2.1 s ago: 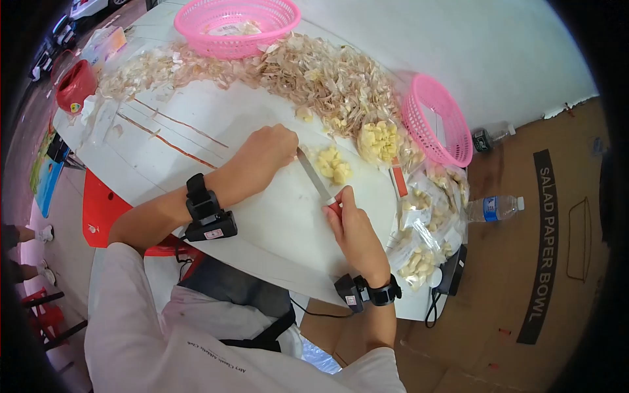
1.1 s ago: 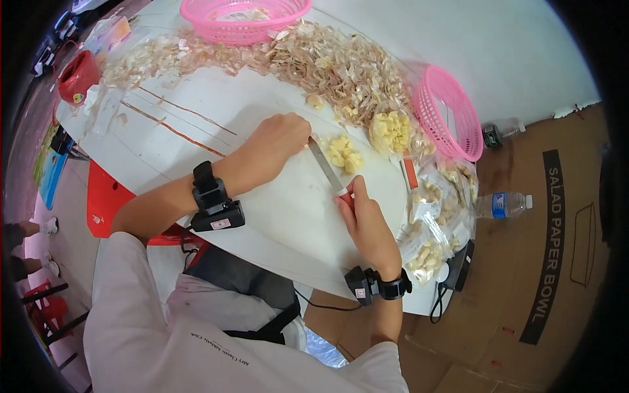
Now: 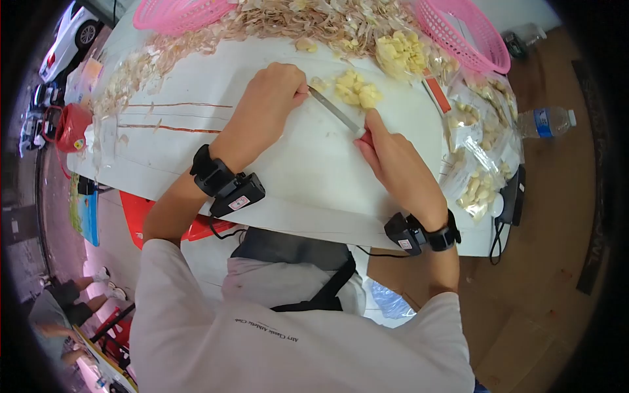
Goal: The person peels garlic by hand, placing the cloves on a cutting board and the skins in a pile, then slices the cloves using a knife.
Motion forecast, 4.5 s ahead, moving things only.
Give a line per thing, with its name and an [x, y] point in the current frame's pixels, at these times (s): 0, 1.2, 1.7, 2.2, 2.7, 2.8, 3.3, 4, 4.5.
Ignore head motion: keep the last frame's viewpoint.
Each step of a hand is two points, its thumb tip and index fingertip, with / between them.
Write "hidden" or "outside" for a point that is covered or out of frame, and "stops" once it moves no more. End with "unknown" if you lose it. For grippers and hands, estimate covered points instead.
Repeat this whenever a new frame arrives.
red-handled knife: [349, 123] [356, 124] [355, 124] [348, 119] [346, 118] [348, 117] [357, 100] [340, 109] [337, 109]
peeled garlic clove: hidden [310, 91] [310, 91] [307, 88] [304, 87] [303, 86] [308, 79] [306, 87] [306, 87]
left hand: [302, 93]/[296, 90] [305, 90]/[301, 85] [303, 89]/[298, 85] [299, 87]/[295, 81] [298, 85]/[293, 81] [297, 84]/[292, 81] [302, 76]/[294, 75] [274, 81]/[283, 70] [286, 101]/[303, 90]
right hand: [358, 143]/[368, 129] [367, 148]/[380, 139] [367, 148]/[378, 138] [360, 142]/[370, 133] [359, 140]/[369, 130] [360, 139]/[370, 129] [367, 122]/[378, 120] [348, 128]/[360, 121] [347, 130]/[358, 120]

